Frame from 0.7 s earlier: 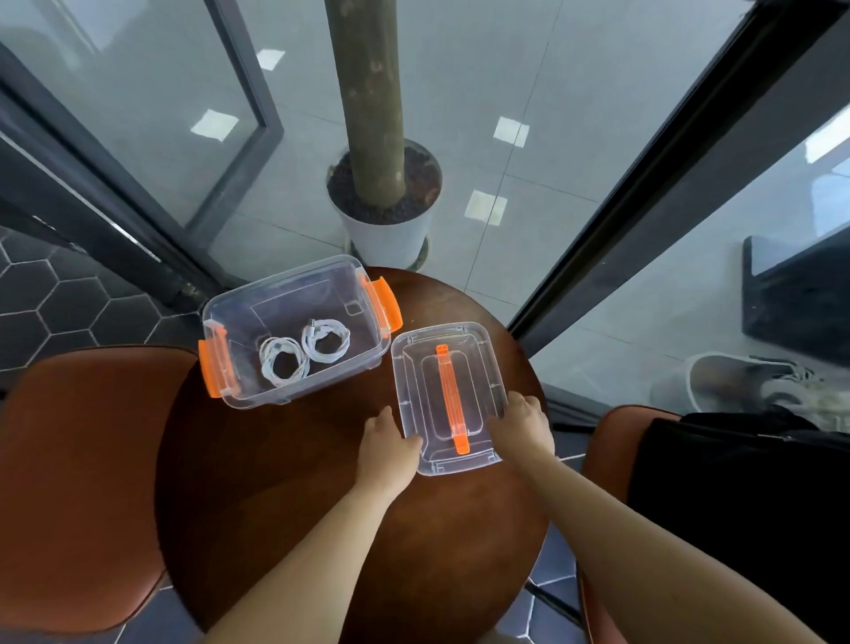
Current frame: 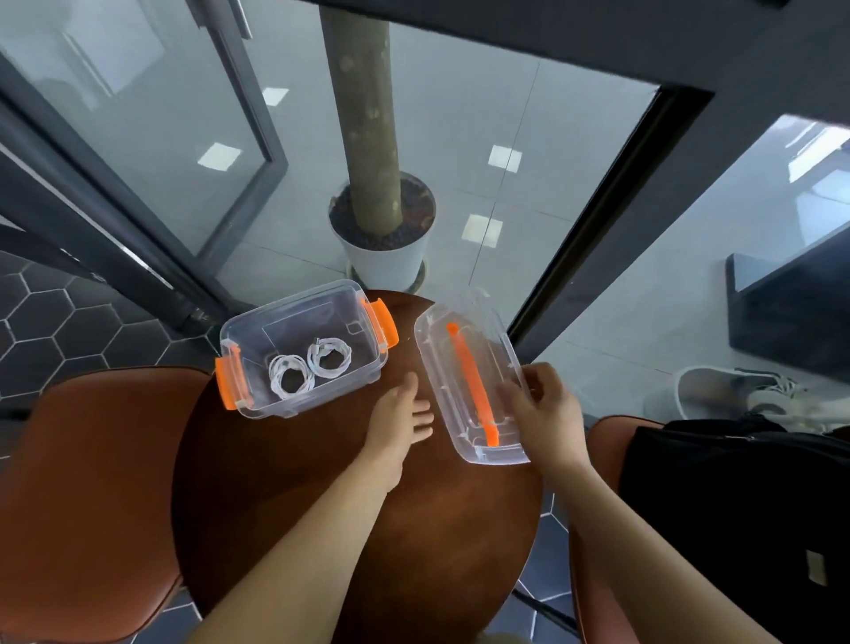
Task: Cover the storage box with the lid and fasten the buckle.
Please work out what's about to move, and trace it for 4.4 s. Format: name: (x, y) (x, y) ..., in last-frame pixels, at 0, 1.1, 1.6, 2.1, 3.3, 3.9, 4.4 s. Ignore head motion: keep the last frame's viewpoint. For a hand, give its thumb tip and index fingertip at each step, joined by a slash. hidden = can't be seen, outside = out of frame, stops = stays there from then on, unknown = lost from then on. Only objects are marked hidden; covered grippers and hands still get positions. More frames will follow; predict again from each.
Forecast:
clear plastic lid with orange handle: (471, 381) (306, 348) (299, 342) (307, 346) (304, 341) stops
left hand: (414, 374)/(413, 386) (227, 377)/(235, 355) (225, 378)/(241, 382) (235, 375)/(205, 370) (282, 385)/(221, 362) (323, 350)/(290, 311) (326, 351)/(293, 307)
right hand: (508, 380)/(512, 385) (382, 328)/(372, 329) (363, 315)/(372, 303) (364, 326)/(381, 310) (268, 357)/(268, 315) (341, 288)/(335, 270) (363, 331)/(375, 321)

